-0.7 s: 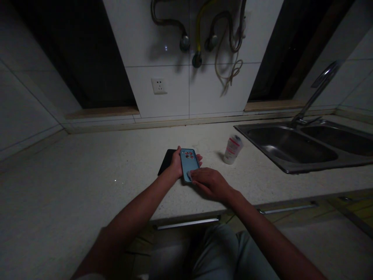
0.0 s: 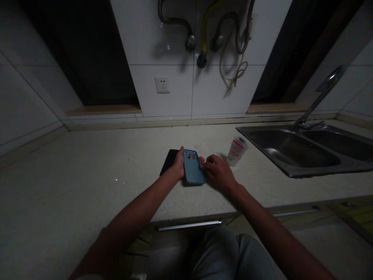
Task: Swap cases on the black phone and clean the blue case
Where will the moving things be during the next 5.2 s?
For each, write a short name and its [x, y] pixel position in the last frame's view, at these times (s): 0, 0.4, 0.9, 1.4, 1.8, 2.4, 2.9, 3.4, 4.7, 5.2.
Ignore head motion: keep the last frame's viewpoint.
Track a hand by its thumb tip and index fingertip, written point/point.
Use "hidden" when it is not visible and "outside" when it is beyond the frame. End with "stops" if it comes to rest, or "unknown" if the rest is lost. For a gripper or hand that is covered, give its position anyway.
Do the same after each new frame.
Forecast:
blue phone case: [194, 167] [197, 171] [197, 172] [192, 168] [196, 169] [198, 174] [193, 169] [192, 166] [195, 172] [194, 169]
white cleaning wipe: hidden hidden hidden [194, 159] [201, 156] [197, 151] [191, 167] [196, 162] [192, 167] [196, 173]
left hand: [184, 148]/[197, 152] [190, 148]/[195, 155] [189, 149]/[198, 154] [188, 148]/[199, 152] [188, 148]/[198, 153] [195, 149]/[205, 156] [188, 149]/[197, 154] [185, 148]/[195, 152] [191, 148]/[198, 156] [189, 148]/[198, 155]
right hand: [203, 166]/[201, 168] [198, 153]/[197, 156] [190, 159]/[186, 160] [194, 172]/[195, 176] [204, 156]/[203, 159] [196, 160]/[191, 159] [195, 172]/[194, 175] [199, 169]/[200, 172] [195, 167]/[192, 169] [196, 166]/[197, 170]

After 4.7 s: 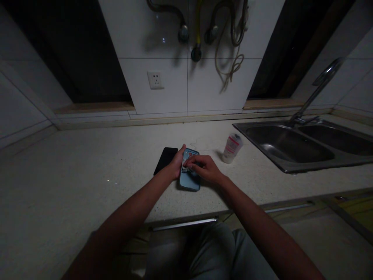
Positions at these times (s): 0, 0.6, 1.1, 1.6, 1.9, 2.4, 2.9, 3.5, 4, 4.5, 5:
blue phone case: [190, 170] [189, 168] [190, 168] [189, 171] [190, 176] [190, 178] [197, 177] [188, 162] [188, 161] [192, 169] [192, 174]
white cleaning wipe: [186, 166] [190, 171] [199, 156] [197, 155] [195, 154] [189, 149] [188, 153] [181, 167] [197, 181] [197, 153] [197, 147]
left hand: [186, 146]/[193, 154] [184, 146]/[193, 153] [186, 146]/[198, 152] [188, 146]/[202, 155] [191, 147]/[203, 159] [184, 144]/[199, 154] [186, 145]/[192, 150] [176, 144]/[186, 145] [172, 145]/[181, 144] [180, 147]/[188, 147] [184, 146]/[195, 153]
right hand: [189, 166]/[186, 168] [190, 165]/[191, 168] [204, 145]/[203, 146] unknown

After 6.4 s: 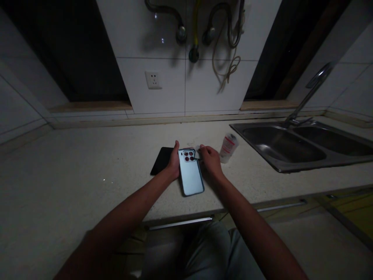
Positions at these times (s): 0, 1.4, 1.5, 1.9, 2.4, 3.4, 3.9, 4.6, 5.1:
blue phone case: [191, 172] [184, 185] stops
black phone with white back: [162, 160] [166, 165] [166, 165] [171, 157] [176, 159] [187, 162] [187, 163] [183, 162] [186, 165]
white cleaning wipe: [199, 152] [198, 154] [197, 155] [199, 153] [196, 152] [180, 161] [193, 159] [179, 157] [196, 157]
left hand: [178, 142]/[193, 148] [179, 157]/[166, 152] [179, 157]/[166, 151] [182, 145]/[175, 146] unknown
right hand: [201, 145]/[199, 154] [199, 150]/[198, 153] [199, 150]/[200, 151] [197, 150]/[198, 150] [194, 151]/[193, 151] [185, 170]/[179, 168] [197, 167]/[191, 164] [181, 177]/[176, 166] [198, 175]/[195, 160]

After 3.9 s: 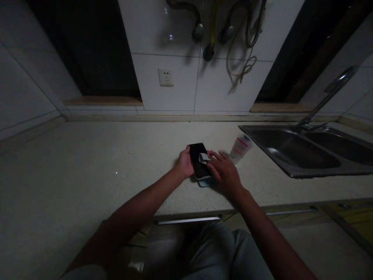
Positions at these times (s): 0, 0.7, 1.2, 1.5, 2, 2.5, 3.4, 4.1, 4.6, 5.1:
black phone with white back: [200, 161] [199, 160] [201, 164] [204, 166] [204, 167] [201, 158] [207, 165] [199, 159] [199, 158] [195, 158]
white cleaning wipe: [204, 158] [191, 155] [207, 156] [205, 142] [201, 158] [195, 178] [206, 141] [189, 153] [204, 150] [203, 135]
left hand: [190, 146]/[204, 147] [187, 143]/[206, 148] [193, 145]/[208, 148] [194, 144]/[211, 149] [188, 143]/[206, 146] [186, 143]/[204, 144] [198, 148]/[209, 150] [185, 141]/[203, 144] [192, 142]/[204, 144] [200, 142]/[205, 151]
right hand: [208, 166]/[202, 162] [192, 175]/[187, 163] [209, 174]/[206, 159] [205, 154]/[203, 144] [191, 162]/[187, 156] [203, 189]/[196, 186] [207, 149]/[208, 141] [192, 164]/[185, 158] [209, 157]/[205, 153] [203, 143]/[199, 137]

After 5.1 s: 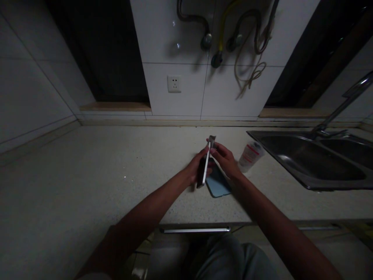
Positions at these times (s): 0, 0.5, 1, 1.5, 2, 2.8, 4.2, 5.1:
black phone with white back: [204, 166] [205, 168] [206, 167] [200, 161] [207, 168] [194, 156] [194, 152] hidden
white cleaning wipe: [212, 141] [216, 146] [200, 157] [203, 159] [200, 153] [204, 166] [207, 161] hidden
left hand: [208, 148]/[213, 157] [211, 151]/[220, 157] [198, 147]/[211, 151] [191, 147]/[206, 147] [195, 146]/[212, 149] [181, 146]/[191, 143] [180, 142]/[191, 142] unknown
right hand: [211, 150]/[207, 143] [214, 149]/[213, 147] [205, 167]/[197, 160] [208, 164]/[200, 161] [203, 169]/[195, 157] [208, 168]/[202, 165] [212, 161]/[207, 158] [218, 156]/[216, 157]

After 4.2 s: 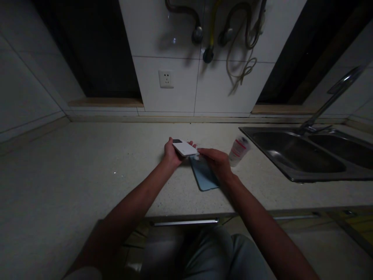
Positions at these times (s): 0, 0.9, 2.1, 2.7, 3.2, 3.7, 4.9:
blue phone case: [205, 173] [205, 173] [198, 166] [201, 168] [196, 182] stops
black phone with white back: [185, 148] hidden [187, 163] [191, 164] stops
right hand: [202, 156]/[196, 153] [208, 151]/[207, 152] [200, 154]/[200, 157] [195, 158]/[193, 154] [195, 161]/[195, 153] [194, 161]/[194, 158] [196, 159]/[201, 165]

